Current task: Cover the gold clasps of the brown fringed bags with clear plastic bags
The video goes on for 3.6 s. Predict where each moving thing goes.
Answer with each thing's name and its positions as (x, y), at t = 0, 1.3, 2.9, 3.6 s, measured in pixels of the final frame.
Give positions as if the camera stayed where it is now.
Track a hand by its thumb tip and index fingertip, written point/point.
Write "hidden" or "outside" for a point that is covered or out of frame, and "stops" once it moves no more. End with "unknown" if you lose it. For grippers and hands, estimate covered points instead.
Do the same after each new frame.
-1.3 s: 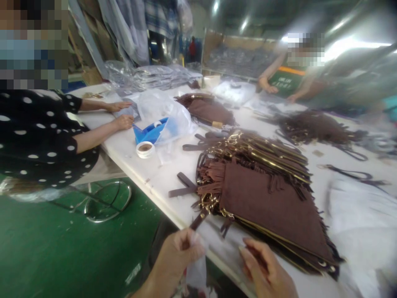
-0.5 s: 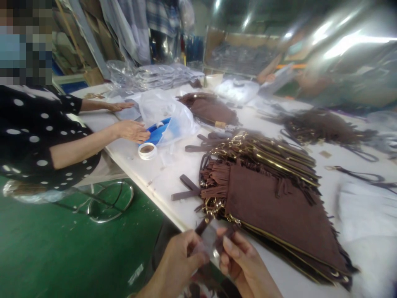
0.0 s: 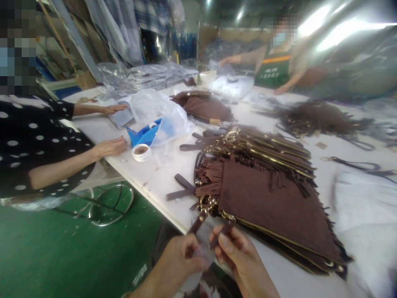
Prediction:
small clear plastic bag: (202, 255) (204, 265) (224, 256) (226, 245)
left hand: (210, 265)/(200, 260) (216, 271)/(203, 264) (226, 234)/(232, 236) (231, 245)/(231, 239)
right hand: (221, 234)/(216, 232) (220, 238)/(215, 235) (235, 245)/(228, 242) (237, 231)/(233, 237)

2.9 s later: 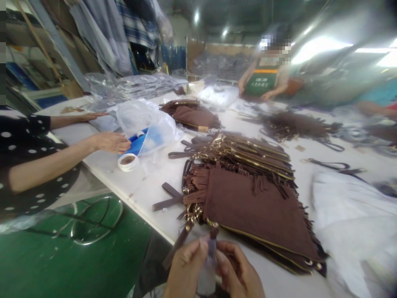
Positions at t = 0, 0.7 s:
small clear plastic bag: (209, 265) (211, 254)
left hand: (209, 241)/(217, 244) (215, 252)/(217, 246)
right hand: (219, 252)/(215, 250) (221, 237)/(219, 244)

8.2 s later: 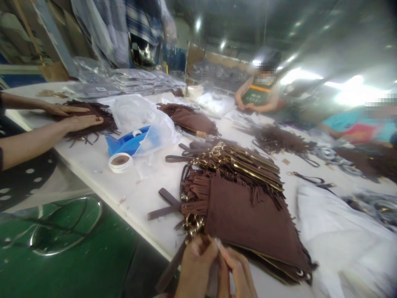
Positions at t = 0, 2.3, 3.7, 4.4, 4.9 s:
small clear plastic bag: (215, 250) hidden (217, 267) (209, 251) (213, 250)

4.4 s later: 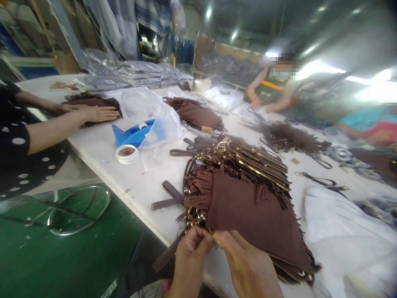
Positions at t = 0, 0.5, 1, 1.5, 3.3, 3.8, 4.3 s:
small clear plastic bag: (210, 243) (213, 243) (214, 241) (212, 248) (215, 254) (212, 258) (219, 279)
brown zipper pull tab: hidden hidden hidden hidden (216, 255) (214, 254) (219, 272)
left hand: (213, 236)/(208, 241) (214, 244)/(211, 240) (211, 235)/(208, 243) (210, 233)/(207, 243) (216, 249)/(211, 253) (216, 248)/(210, 256) (220, 252)/(217, 256)
right hand: (227, 245)/(215, 242) (229, 246)/(216, 245) (224, 239)/(216, 230) (228, 244)/(217, 229) (218, 259)/(210, 249) (216, 257)/(209, 245) unknown

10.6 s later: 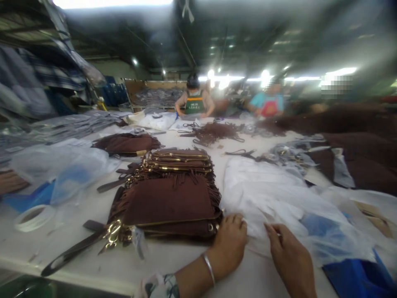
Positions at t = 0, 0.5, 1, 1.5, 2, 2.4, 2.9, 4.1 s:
small clear plastic bag: (259, 236) (223, 252) (167, 278) outside outside outside outside outside
brown wrist strap with gold clasp: (71, 253) (71, 253) (71, 253) (71, 253) (71, 253) (71, 253) (71, 265) (71, 279)
left hand: (249, 237)/(249, 228) (249, 231)/(251, 223) (156, 291)/(151, 293) outside outside outside outside outside

